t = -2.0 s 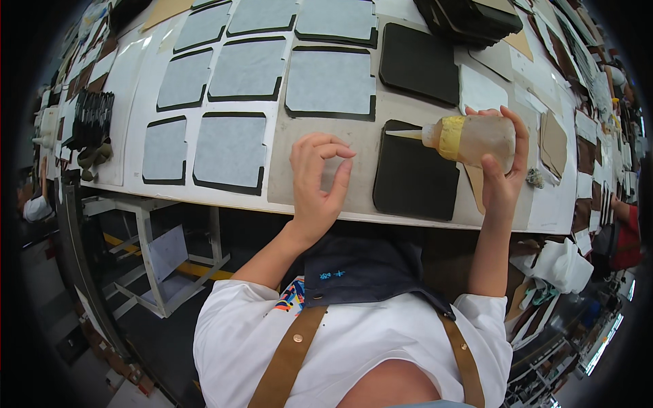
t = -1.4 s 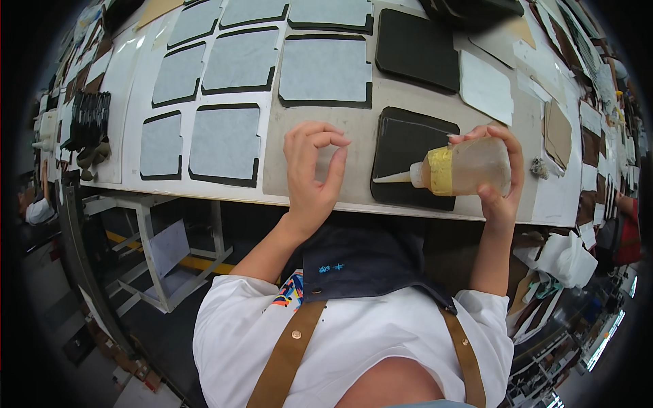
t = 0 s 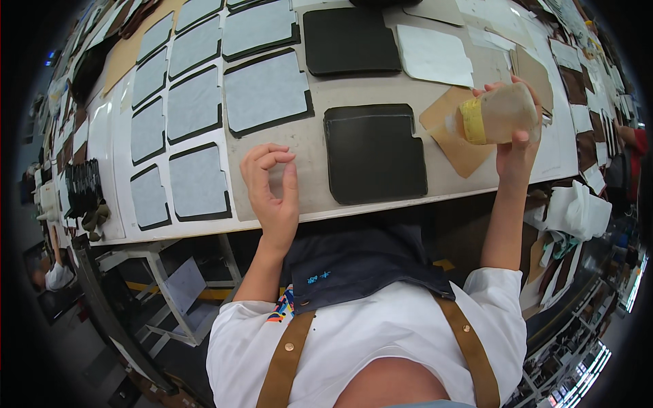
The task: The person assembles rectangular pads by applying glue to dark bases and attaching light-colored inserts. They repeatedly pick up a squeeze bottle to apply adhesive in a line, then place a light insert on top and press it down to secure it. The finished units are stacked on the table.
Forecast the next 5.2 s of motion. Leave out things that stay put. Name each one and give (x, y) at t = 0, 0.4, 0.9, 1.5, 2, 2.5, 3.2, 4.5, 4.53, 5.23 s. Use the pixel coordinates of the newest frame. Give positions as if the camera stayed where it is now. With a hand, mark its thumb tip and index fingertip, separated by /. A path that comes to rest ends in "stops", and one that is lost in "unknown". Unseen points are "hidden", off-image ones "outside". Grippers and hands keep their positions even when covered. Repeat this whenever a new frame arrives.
glue squeeze bottle with yellow tape: (492, 116) (497, 132) (502, 154) (498, 163) (510, 201) (472, 246) (415, 252) (519, 159) stops
thin white insert sheet: (435, 55) (435, 55) (435, 55) (435, 55) (435, 55) (435, 55) (435, 55) (435, 52) (436, 52) (529, 67)
left hand: (292, 165)/(290, 158) (292, 164)/(290, 158) (290, 164)/(288, 156) (287, 164)/(286, 156) (289, 162)/(286, 156) (286, 160)/(285, 153) (290, 160)/(287, 153) (325, 132)/(329, 122) (336, 125)/(340, 114) (403, 90)/(407, 73)
right hand: (523, 137)/(509, 76) (521, 161)/(520, 89) (524, 190)/(522, 107) (522, 199)/(516, 116) (535, 223)/(526, 177) (454, 272)/(516, 246) (388, 286)/(460, 255) (420, 75)/(425, 76) (420, 74)/(426, 76) (568, 79)/(560, 78)

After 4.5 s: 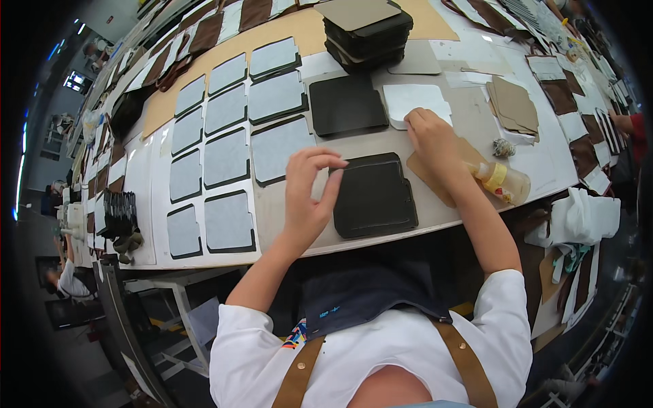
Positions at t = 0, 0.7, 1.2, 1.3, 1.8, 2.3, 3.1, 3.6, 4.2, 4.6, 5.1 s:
thin white insert sheet: (417, 103) (499, 93) (415, 134) (392, 142) (378, 188) (381, 195) (374, 194) stops
left hand: (336, 174)/(338, 165) (395, 142)/(397, 126) (392, 144)/(404, 128) (388, 176)/(386, 135) (350, 177)/(362, 179) (355, 216)/(349, 184) (352, 215)/(345, 190) (351, 216)/(343, 190) (351, 218)/(344, 191) (333, 208)/(335, 195) (348, 213)/(337, 193)
right hand: (408, 125)/(413, 126) (534, 91)/(528, 92) (391, 180)/(400, 173) (378, 197)/(382, 189) (402, 181)/(400, 175) (404, 188)/(409, 186) (398, 188)/(406, 181) (403, 188)/(401, 175) stops

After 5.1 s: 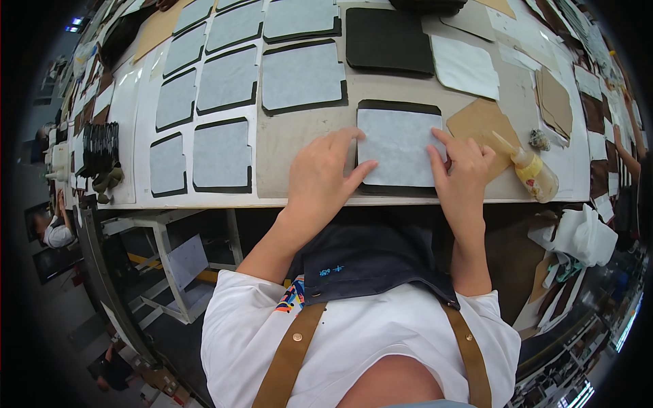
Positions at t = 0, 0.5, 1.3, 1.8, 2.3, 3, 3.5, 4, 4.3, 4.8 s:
dark rectangular base: (400, 147) (400, 147) (400, 147) (400, 147) (400, 147) (400, 147) (400, 148) (399, 148) (399, 145) (330, 99)
thin white insert sheet: (400, 148) (400, 147) (398, 148) (398, 148) (398, 148) (398, 148) (399, 148) (397, 148) (398, 146) (330, 100)
left hand: (368, 162)/(361, 137) (354, 165)/(355, 137) (365, 168)/(374, 141) (360, 219)/(367, 177) (359, 198)/(357, 176) (346, 194)/(343, 187) (339, 181)/(341, 183) (329, 165)/(335, 173) (335, 160)/(340, 174) (293, 88)/(287, 91)
right hand: (433, 149)/(436, 134) (436, 152)/(444, 130) (438, 163)/(436, 140) (430, 212)/(440, 179) (427, 197)/(442, 160) (418, 192)/(427, 187) (422, 182)/(428, 181) (415, 193)/(423, 185) (416, 187)/(426, 185) (442, 185)/(448, 176)

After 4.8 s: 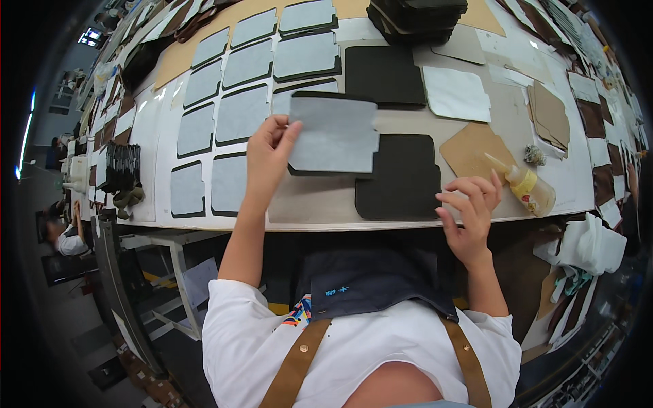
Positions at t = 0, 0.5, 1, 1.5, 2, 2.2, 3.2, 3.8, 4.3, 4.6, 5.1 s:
glue squeeze bottle with yellow tape: (530, 190) (530, 190) (530, 189) (555, 196) (493, 182) (490, 182) (473, 186) (421, 185) (417, 145) (417, 141) (413, 174)
dark rectangular base: (333, 134) (308, 111) stops
thin white insert sheet: (333, 135) (306, 110) stops
left hand: (298, 125)/(294, 128) (290, 124)/(279, 109) (447, 214)/(457, 188) (457, 217)/(465, 193) (344, 189)/(347, 184) (344, 188)/(347, 183) (342, 187)/(345, 182) (340, 187)/(345, 182) (342, 187)/(345, 182) (342, 187)/(345, 182) (335, 185)/(340, 179)
right hand: (436, 208)/(441, 199) (551, 193)/(567, 188) (538, 196)/(539, 191) (569, 215)/(568, 198) (489, 193)/(530, 173) (489, 193)/(530, 174) (469, 199)/(516, 178) (415, 201)/(467, 168) (441, 164)/(470, 113) (443, 154)/(463, 103) (447, 189)/(451, 125)

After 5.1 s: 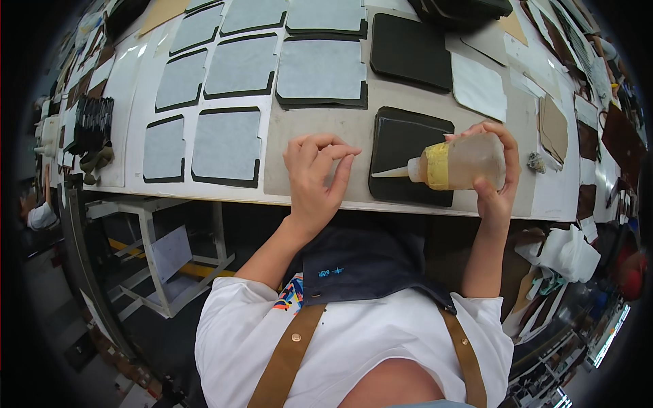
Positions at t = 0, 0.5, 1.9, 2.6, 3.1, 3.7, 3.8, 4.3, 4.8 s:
glue squeeze bottle with yellow tape: (459, 164) (531, 148) (523, 168) (517, 183) (513, 203) (491, 256) (490, 257) (463, 255) (479, 224)
right hand: (476, 183)/(484, 120) (560, 162)/(541, 129) (538, 191)/(552, 142) (534, 209)/(545, 154) (533, 228)/(540, 174) (485, 277)/(526, 259) (479, 278)/(523, 263) (436, 280)/(506, 264) (493, 261)/(516, 214)

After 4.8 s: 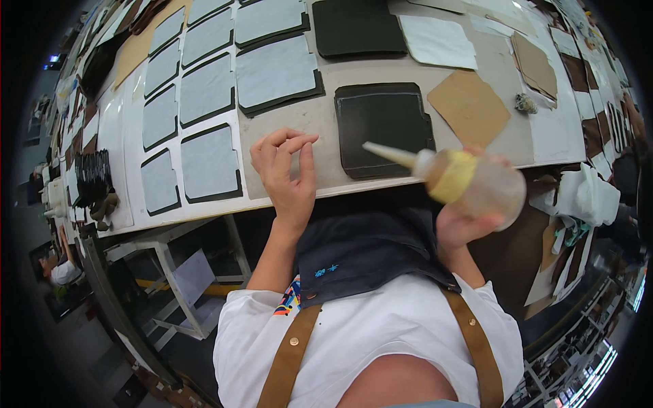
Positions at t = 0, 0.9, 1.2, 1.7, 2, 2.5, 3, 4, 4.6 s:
glue squeeze bottle with yellow tape: (471, 183) (527, 136) stops
thin white insert sheet: (438, 42) (438, 39) (438, 38) (568, 73) (466, 48) (390, 111) (396, 127) (386, 130) (383, 131)
left hand: (308, 145)/(313, 140) (342, 104)/(350, 97) (416, 74)/(422, 62) (418, 72)/(415, 57) (453, 43)/(460, 56) (358, 91)/(381, 92) (357, 132)/(339, 89) (358, 142)/(351, 116) (355, 144)/(347, 118)
right hand: (495, 220)/(513, 163) (429, 62)/(432, 63) (434, 53)/(439, 53) (588, 92)/(587, 89) (457, 93)/(471, 79) (435, 108)/(425, 106) (429, 122)/(429, 120) (419, 121)/(426, 112) (419, 124)/(422, 111)

